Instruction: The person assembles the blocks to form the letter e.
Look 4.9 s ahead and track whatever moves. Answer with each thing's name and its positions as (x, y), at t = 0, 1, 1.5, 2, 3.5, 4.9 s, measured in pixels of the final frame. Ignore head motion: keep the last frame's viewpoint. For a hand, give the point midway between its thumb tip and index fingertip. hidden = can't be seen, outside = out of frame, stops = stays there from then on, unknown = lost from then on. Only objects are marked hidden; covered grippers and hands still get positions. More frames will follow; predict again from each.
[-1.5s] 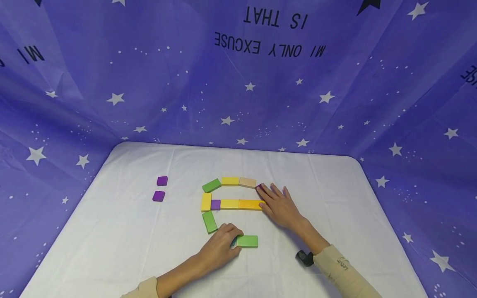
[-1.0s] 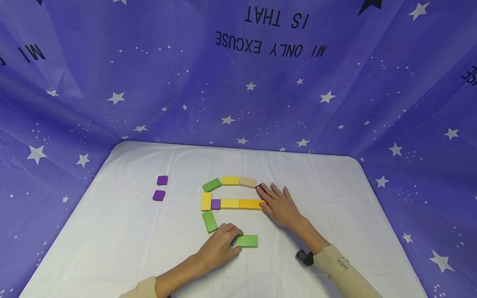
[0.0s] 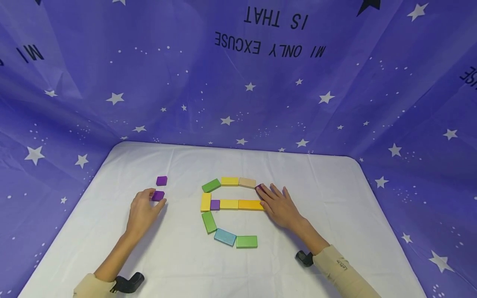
small purple square block: (158, 196) (176, 194) (215, 210) (243, 230) (263, 238) (263, 240)
left hand: (158, 196) (173, 198) (212, 213) (241, 234) (262, 242) (261, 244)

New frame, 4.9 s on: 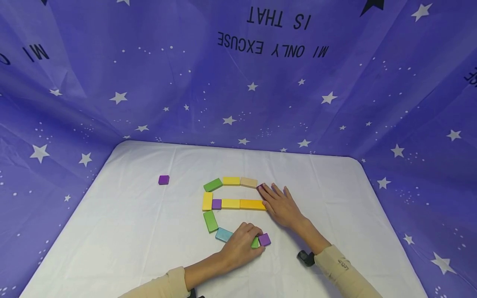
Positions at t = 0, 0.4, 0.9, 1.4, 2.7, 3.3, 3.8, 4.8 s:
small purple square block: (164, 180) (164, 180) (164, 180) (164, 180) (163, 179) (175, 179) (214, 192) (264, 228)
left hand: (263, 243) (263, 244) (262, 242) (223, 207) (160, 181) (174, 181) (213, 195) (264, 230)

